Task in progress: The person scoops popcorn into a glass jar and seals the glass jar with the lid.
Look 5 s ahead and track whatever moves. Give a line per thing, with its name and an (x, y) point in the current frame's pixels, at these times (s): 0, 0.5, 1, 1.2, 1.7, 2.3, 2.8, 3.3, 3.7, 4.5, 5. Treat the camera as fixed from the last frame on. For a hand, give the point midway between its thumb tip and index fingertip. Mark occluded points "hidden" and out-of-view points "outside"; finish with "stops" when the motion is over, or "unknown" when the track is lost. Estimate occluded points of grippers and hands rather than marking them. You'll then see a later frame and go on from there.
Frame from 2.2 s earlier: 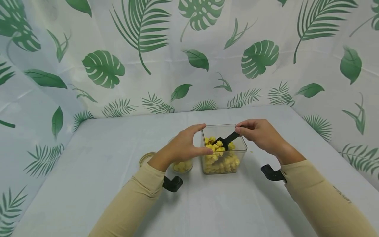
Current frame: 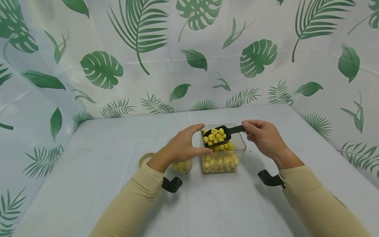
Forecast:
black plastic scoop: (224, 133) (229, 131) (231, 126) (231, 124) (224, 121) (210, 122) (198, 126) (196, 129) (194, 129) (196, 131) (202, 128)
right hand: (248, 124) (254, 123) (257, 119) (257, 117) (250, 114) (238, 114) (229, 116) (226, 118) (225, 118) (227, 118) (235, 117)

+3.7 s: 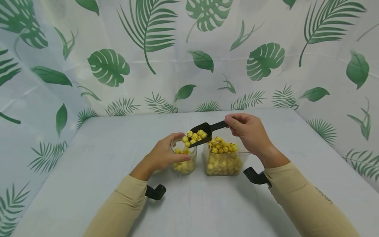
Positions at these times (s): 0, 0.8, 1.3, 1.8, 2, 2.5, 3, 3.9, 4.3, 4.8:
black plastic scoop: (206, 131) (207, 132) (215, 130) (227, 130) (231, 131) (231, 138) (230, 142) stops
right hand: (231, 120) (233, 120) (242, 119) (254, 121) (258, 123) (258, 127) (254, 131) (254, 124) (224, 135) (195, 148)

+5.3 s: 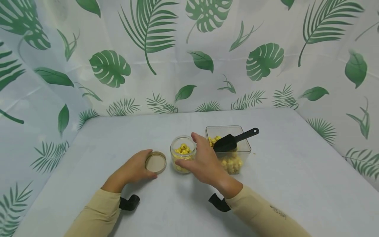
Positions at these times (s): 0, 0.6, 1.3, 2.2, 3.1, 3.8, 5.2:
round glass jar: (183, 155) (180, 155) (173, 154) (174, 156) stops
beige jar lid: (155, 163) (157, 161) (151, 149) (174, 141) (178, 139) (177, 141) (175, 143)
left hand: (161, 162) (162, 160) (158, 146) (180, 135) (184, 137) (180, 139) (179, 141)
right hand: (191, 146) (189, 146) (181, 147) stops

